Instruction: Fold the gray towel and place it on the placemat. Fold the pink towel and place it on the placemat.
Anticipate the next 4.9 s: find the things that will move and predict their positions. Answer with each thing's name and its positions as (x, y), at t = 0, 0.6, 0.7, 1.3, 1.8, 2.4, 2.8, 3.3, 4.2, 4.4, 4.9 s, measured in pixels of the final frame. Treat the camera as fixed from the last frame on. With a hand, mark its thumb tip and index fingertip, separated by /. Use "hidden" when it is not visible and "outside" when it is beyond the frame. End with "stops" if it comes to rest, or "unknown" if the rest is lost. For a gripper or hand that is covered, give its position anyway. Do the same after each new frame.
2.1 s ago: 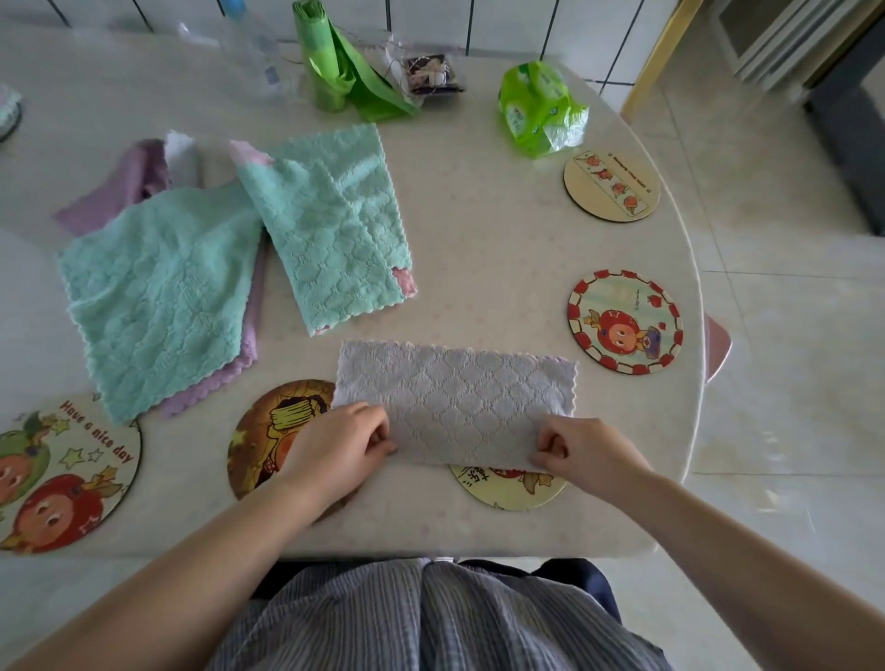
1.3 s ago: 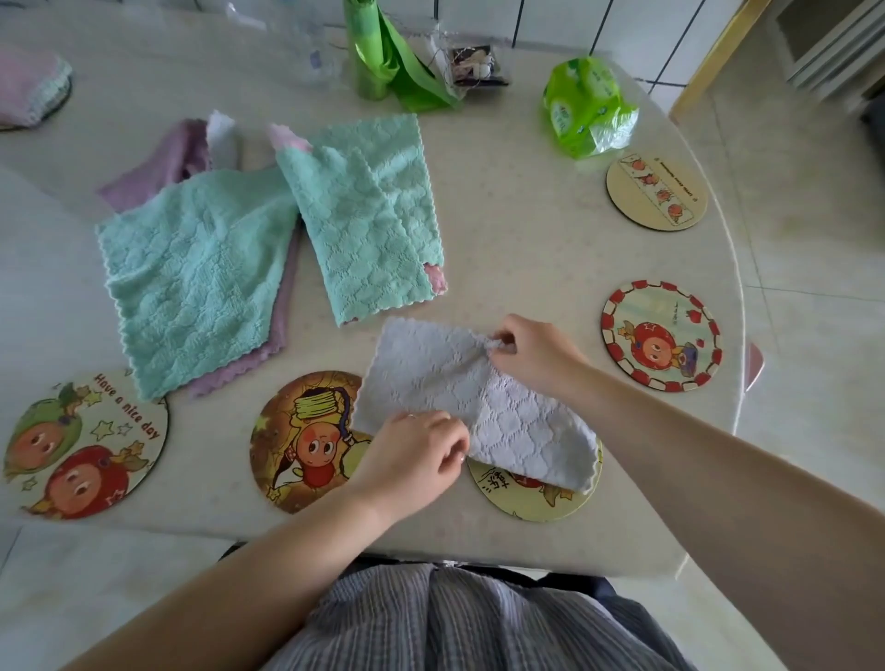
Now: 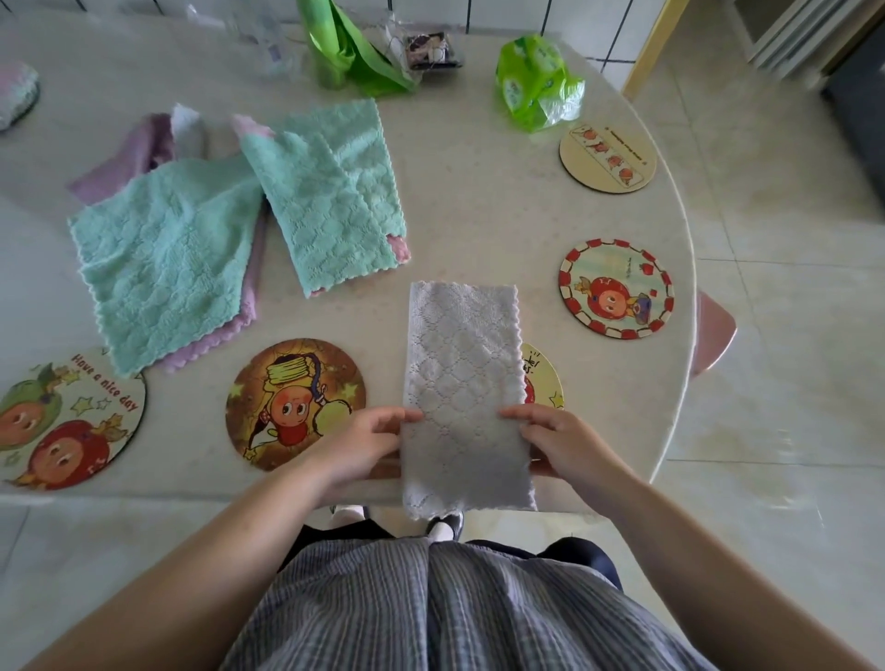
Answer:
gray towel with purple reverse: (466, 398) (467, 338) (466, 334) (465, 331) (468, 332) (467, 331) (458, 335) (231, 350) outside outside outside
left hand: (403, 441)/(426, 419) (417, 343)/(415, 363) (421, 336)/(417, 361) (429, 345)/(431, 310) (430, 346)/(438, 306) (417, 328)/(399, 293) (420, 319)/(405, 303) (186, 338)/(182, 319) outside outside outside
right hand: (523, 426)/(492, 415) (520, 362)/(509, 369) (508, 347)/(510, 368) (494, 358)/(500, 309) (500, 346)/(506, 302) (512, 333)/(524, 307) (492, 325)/(489, 328) (279, 346)/(276, 342) outside outside outside

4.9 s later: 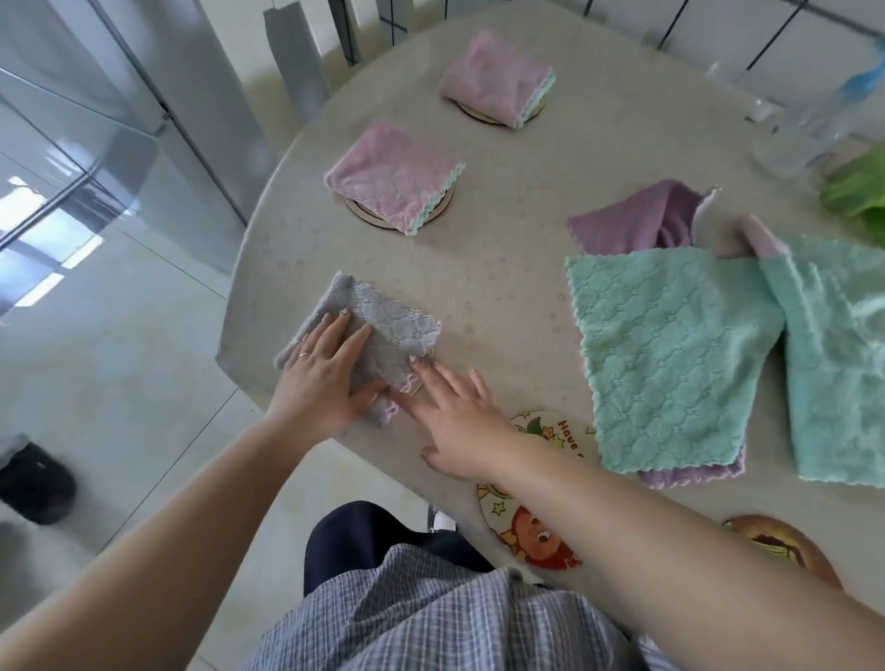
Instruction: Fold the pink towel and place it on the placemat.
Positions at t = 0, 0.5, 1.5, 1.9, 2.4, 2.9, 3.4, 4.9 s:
pink towel with mint green reverse: (672, 351) (663, 342) (728, 311) (832, 230) outside outside outside (841, 591)
left hand: (390, 383)/(365, 325) (569, 411)/(577, 403) (776, 303)/(789, 289) outside outside outside outside (830, 500)/(806, 490)
right hand: (422, 444)/(390, 381) (629, 423)/(616, 397) (807, 350)/(821, 323) outside outside outside outside outside

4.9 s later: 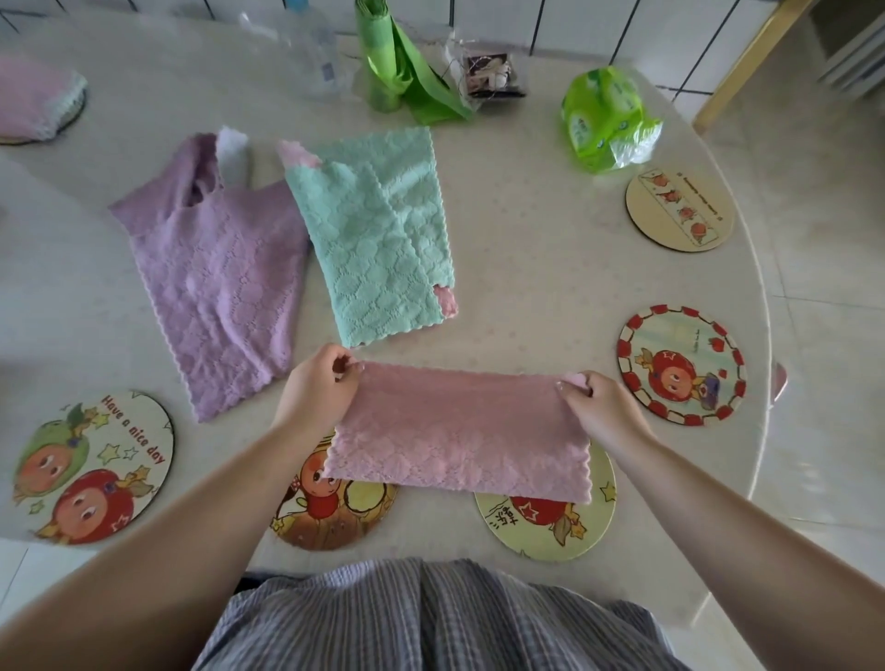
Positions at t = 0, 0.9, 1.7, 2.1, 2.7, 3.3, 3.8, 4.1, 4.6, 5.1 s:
pink towel with mint green reverse: (463, 429) (462, 428) (456, 431) (498, 424) (516, 463) (501, 460) (499, 470) (510, 410) (506, 401) (511, 398)
left hand: (360, 361)/(354, 360) (373, 467)/(371, 456) (443, 485)/(444, 482) (411, 433)/(419, 430) (465, 431)/(465, 372) (439, 472)/(447, 436) (430, 503)/(452, 483) (439, 449)/(449, 458) (462, 402)/(453, 421) (482, 415)/(473, 358)
right hand: (560, 380)/(560, 387) (540, 489)/(545, 485) (465, 378)/(468, 376) (529, 356)/(532, 365) (561, 442)/(548, 379) (563, 492)/(551, 462) (561, 531)/(534, 501) (561, 477)/(552, 471) (561, 413)/(552, 419) (542, 426)/(551, 370)

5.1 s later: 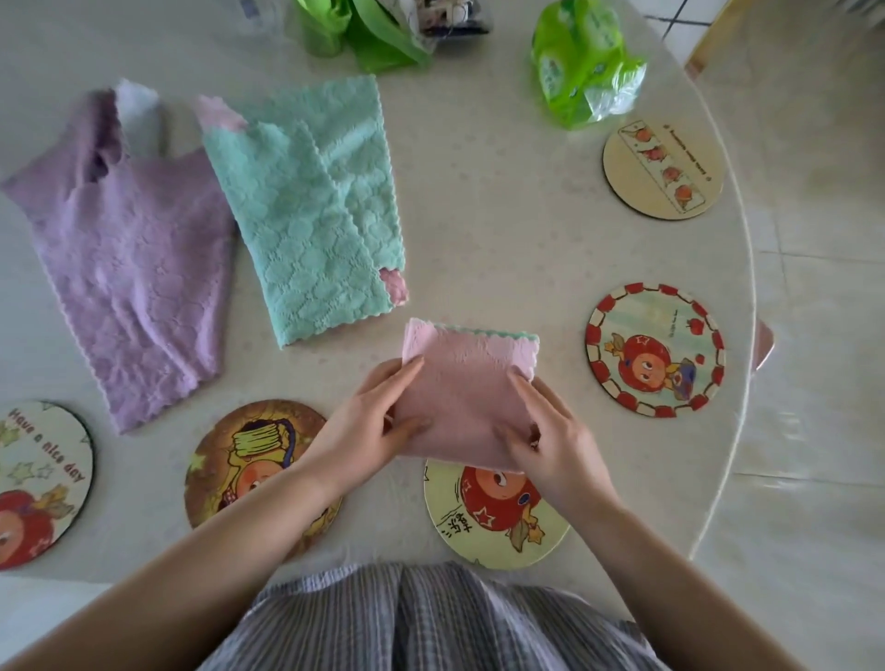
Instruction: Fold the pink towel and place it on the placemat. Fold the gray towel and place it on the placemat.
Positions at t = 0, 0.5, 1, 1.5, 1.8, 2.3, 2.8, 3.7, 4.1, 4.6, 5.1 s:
pink towel with mint green reverse: (467, 394) (470, 394) (467, 396) (373, 411) (128, 458) outside outside stops
gray towel with purple reverse: (135, 277) (135, 277) (135, 277) (135, 277) (135, 277) (135, 277) (135, 277) (135, 277) (130, 258) (161, 266) (297, 230)
left hand: (430, 418)/(422, 353) (452, 414)/(446, 357) (411, 413)/(390, 353) (321, 422)/(340, 388) (77, 466)/(76, 430) outside outside (40, 391)/(89, 370) (45, 373)/(98, 329) (82, 302)/(73, 249) (157, 213)/(170, 223)
right hand: (498, 427)/(509, 365) (482, 407)/(494, 355) (515, 418)/(528, 364) (413, 421)/(400, 387) (180, 473)/(142, 449) (43, 520)/(25, 472) (32, 523)/(38, 466) (129, 435)/(134, 424) (111, 393)/(99, 365) (90, 288)/outside (203, 81)/outside

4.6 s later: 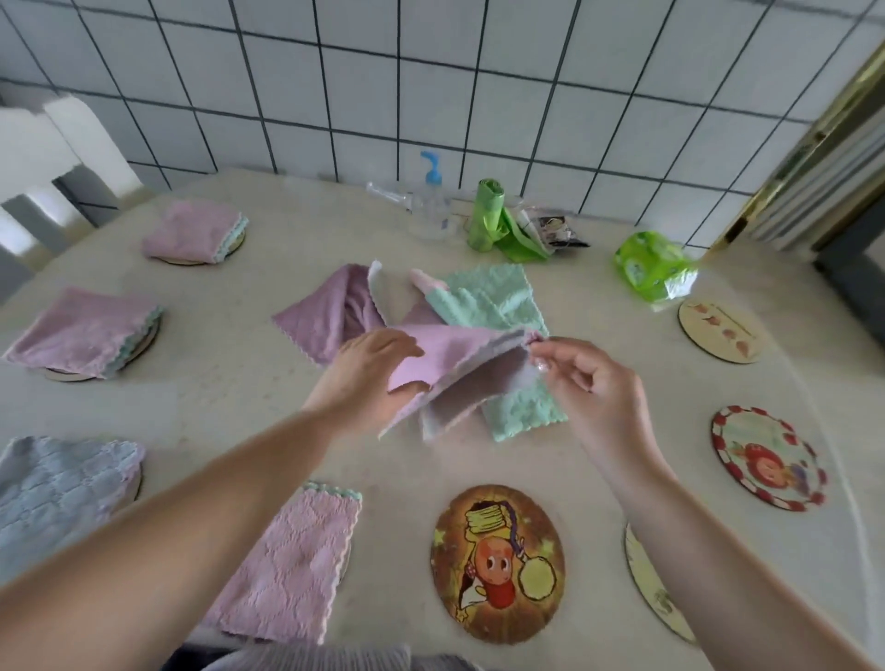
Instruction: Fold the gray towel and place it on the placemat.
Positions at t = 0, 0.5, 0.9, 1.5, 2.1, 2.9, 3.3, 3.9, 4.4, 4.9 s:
gray towel with purple reverse: (456, 368) (600, 343) (639, 327) (641, 417) (626, 544) (608, 520) (622, 508) (623, 517) (608, 521) (654, 516)
left hand: (423, 387)/(419, 352) (586, 326)/(586, 332) (594, 284)/(581, 278) (588, 439)/(614, 450) (557, 550)/(552, 581) (535, 464)/(521, 479) (643, 544)/(635, 548) (650, 572)/(641, 563) (651, 568)/(650, 566) (632, 523)/(642, 525)
right hand: (538, 364)/(529, 347) (733, 277)/(754, 260) (821, 221)/(796, 206) (809, 444)/(800, 448) (738, 542)/(744, 554) (691, 460)/(702, 473) (657, 547)/(654, 546) (680, 506)/(674, 505) (605, 469)/(601, 467) (699, 462)/(687, 449)

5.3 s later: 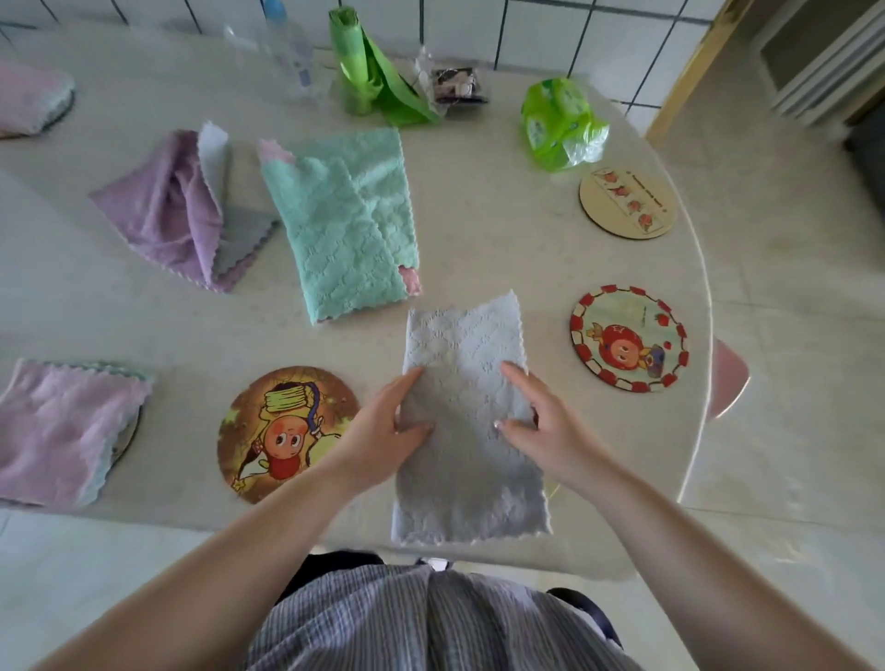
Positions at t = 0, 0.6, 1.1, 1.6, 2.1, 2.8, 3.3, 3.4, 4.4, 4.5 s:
gray towel with purple reverse: (467, 422) (466, 434) (465, 361) (466, 356) (466, 360) (472, 358) (468, 359) (467, 361) (284, 433) (286, 434)
left hand: (428, 421)/(422, 361) (398, 462)/(427, 439) (416, 373)/(412, 397) (429, 381)/(429, 338) (427, 381)/(426, 337) (432, 382)/(444, 342) (439, 368)/(423, 323) (424, 368)/(416, 329) (236, 435)/(249, 401) (238, 438)/(254, 401)
right hand: (494, 421)/(495, 358) (529, 470)/(501, 447) (517, 384)/(512, 393) (491, 385)/(510, 333) (501, 386)/(508, 339) (502, 378)/(512, 334) (509, 360)/(524, 320) (510, 365)/(523, 325) (327, 438)/(324, 396) (330, 441)/(330, 400)

